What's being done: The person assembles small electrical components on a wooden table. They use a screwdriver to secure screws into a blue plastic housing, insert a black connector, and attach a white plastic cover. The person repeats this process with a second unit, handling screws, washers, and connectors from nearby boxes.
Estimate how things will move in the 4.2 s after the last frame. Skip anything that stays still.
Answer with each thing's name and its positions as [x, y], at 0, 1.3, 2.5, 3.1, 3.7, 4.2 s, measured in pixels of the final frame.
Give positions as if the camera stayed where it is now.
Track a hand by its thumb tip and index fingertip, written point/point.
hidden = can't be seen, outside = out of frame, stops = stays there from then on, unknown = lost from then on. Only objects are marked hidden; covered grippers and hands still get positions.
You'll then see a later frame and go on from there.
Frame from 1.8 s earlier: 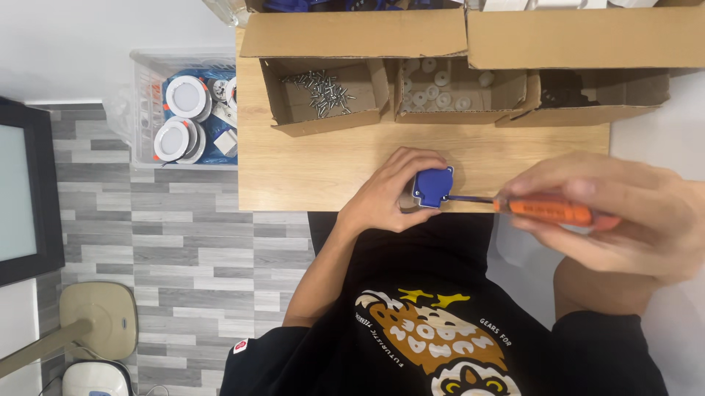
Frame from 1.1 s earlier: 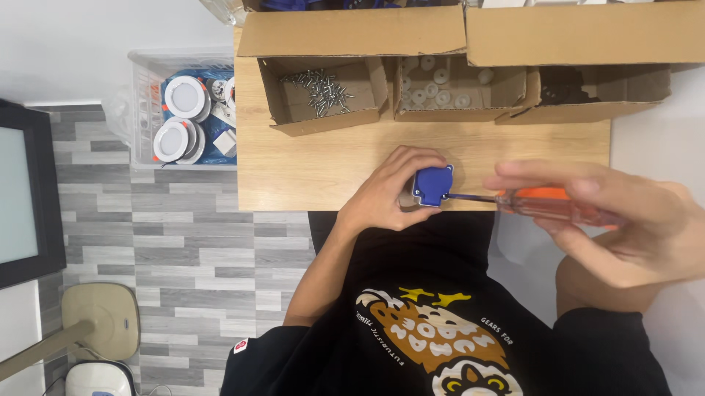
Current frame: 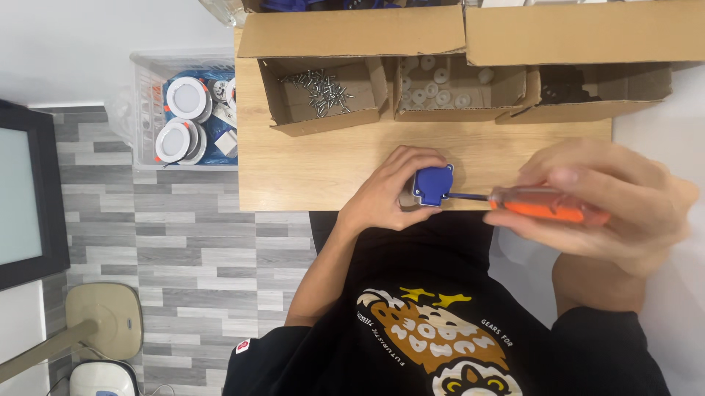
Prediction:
orange-handled screwdriver: [509, 200] [502, 210] [502, 202] [499, 210] [538, 196] [567, 136]
right hand: [486, 219]/[552, 174] [555, 230]/[552, 216] [472, 221]/[529, 183] [498, 230]/[526, 202] [550, 227]/[528, 188] [617, 129]/[686, 111]

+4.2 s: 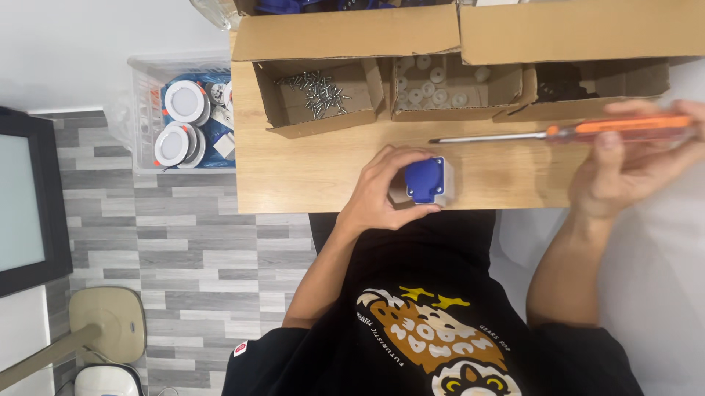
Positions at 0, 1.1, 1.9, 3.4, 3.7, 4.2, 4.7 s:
orange-handled screwdriver: [560, 134] [415, 156] stops
assembled blue and white socket: [426, 179] [427, 167] [419, 174] [427, 165] [419, 177] [423, 164] [422, 180]
left hand: [439, 212]/[429, 159] [419, 188]/[424, 168] [418, 191]/[406, 142] [435, 199]/[417, 140] [419, 187]/[412, 143] [420, 189]/[412, 150] [426, 205]/[419, 150]
right hand: [611, 126]/[679, 107] [460, 153]/[465, 139] [423, 202]/[434, 150] [433, 190]/[452, 131] [424, 202]/[433, 152] [448, 198]/[452, 126] [432, 202]/[439, 171]

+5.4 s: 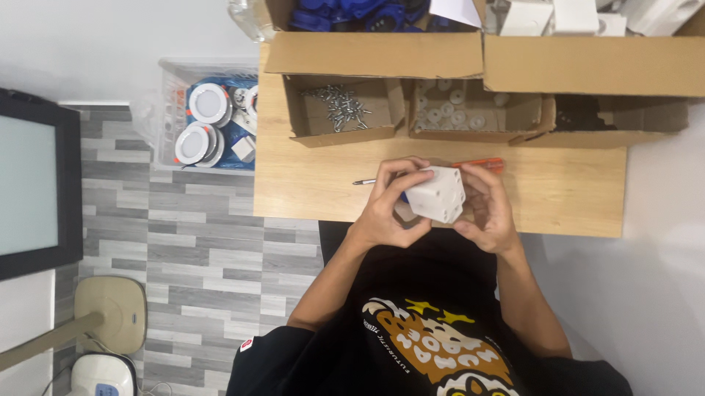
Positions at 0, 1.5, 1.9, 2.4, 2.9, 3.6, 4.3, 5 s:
assembled blue and white socket: [433, 194] [243, 151] hidden hidden hidden hidden hidden hidden
blue socket cap with black connector: hidden hidden hidden hidden hidden [403, 195] [429, 212] [429, 211]
left hand: [433, 213]/[431, 174] [256, 145]/[235, 145] [221, 97]/[209, 87] outside outside [405, 221]/[396, 181] [449, 242]/[413, 216] [445, 233]/[413, 214]
right hand: [453, 225]/[468, 161] [436, 211]/[430, 192] [430, 215]/[425, 192] [431, 215]/[427, 198] [439, 214]/[432, 202] [589, 117]/[589, 121] [557, 112]/[605, 89] [596, 97]/[608, 91]

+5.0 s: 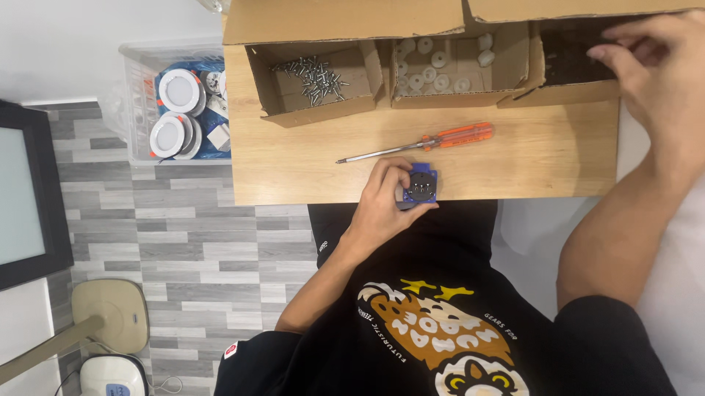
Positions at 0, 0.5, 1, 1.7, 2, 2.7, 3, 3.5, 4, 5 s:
black rubber gasket: hidden [480, 167] [423, 184] [432, 198] [426, 183] stops
left hand: [437, 206]/[403, 189] [412, 192]/[394, 180] [411, 200]/[406, 185] [416, 197]/[418, 195] [413, 186]/[417, 189] [413, 188]/[421, 188] [413, 188]/[420, 188] [413, 186]/[419, 186] [416, 190]/[419, 189] [425, 202]/[417, 161]
right hand: [590, 47]/[603, 39] [498, 169]/[508, 151] [442, 183]/[441, 172] [443, 195]/[444, 181] [442, 189]/[441, 188] [440, 191]/[438, 190] [440, 191]/[438, 190] [438, 188]/[435, 187] [434, 188]/[434, 189] [444, 173]/[441, 167]

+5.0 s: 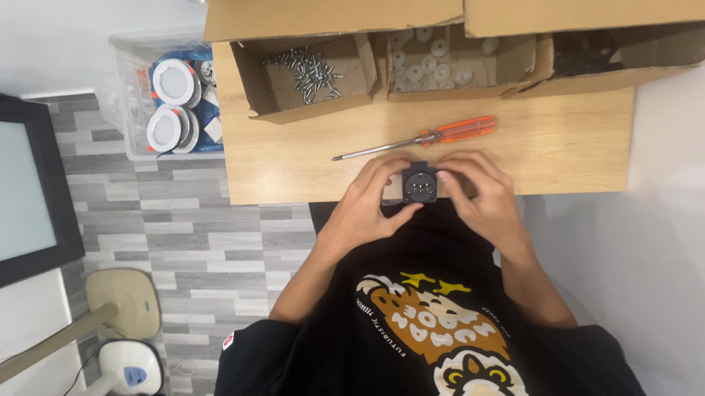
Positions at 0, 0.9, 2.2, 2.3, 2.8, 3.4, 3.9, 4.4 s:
blue socket cap with black connector: [420, 184] [426, 179] [367, 197] [364, 198] [373, 192] [419, 185] stops
black rubber gasket: [420, 185] [426, 183] [369, 197] [366, 198] hidden hidden hidden hidden
white plastic housing: hidden hidden [586, 32] [568, 109] [455, 181] [431, 189] [430, 189] [421, 186]
left hand: [420, 204]/[411, 162] [413, 183]/[410, 172] [365, 220]/[352, 181] [361, 223]/[351, 180] [379, 218]/[365, 169] [428, 207]/[421, 171] [426, 206]/[423, 172] [433, 196]/[430, 176]
right hand: [440, 172]/[437, 166] [443, 177]/[447, 168] [614, 75]/[630, 51] [611, 147]/[601, 104] [430, 209]/[478, 163] [407, 198]/[429, 146] [406, 200]/[426, 146] [411, 194]/[425, 145]

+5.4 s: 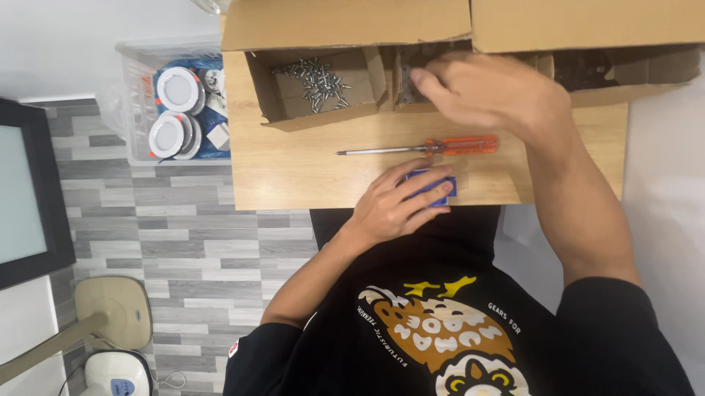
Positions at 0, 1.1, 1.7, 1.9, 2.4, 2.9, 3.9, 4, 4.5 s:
blue socket cap with black connector: [432, 186] [435, 190] [432, 189] [433, 188] [423, 194] [428, 207] [427, 226] [425, 225] [429, 212]
small white rubber washer: hidden [435, 76] [489, 177] [475, 191] [457, 193] [455, 199] hidden hidden hidden
left hand: [448, 209]/[449, 186] [447, 211]/[446, 180] [442, 217]/[429, 182] [436, 207]/[430, 173] [426, 212]/[416, 177] [428, 221]/[422, 193] [424, 236]/[422, 219] [423, 237]/[419, 216] [423, 230]/[416, 202]
right hand: [414, 70]/[435, 99] [446, 79]/[442, 85] [496, 185]/[495, 172] [479, 199]/[481, 183] [458, 202]/[459, 189] [457, 205]/[459, 192] [471, 217]/[464, 192] [459, 220]/[456, 197] [465, 169]/[476, 147]

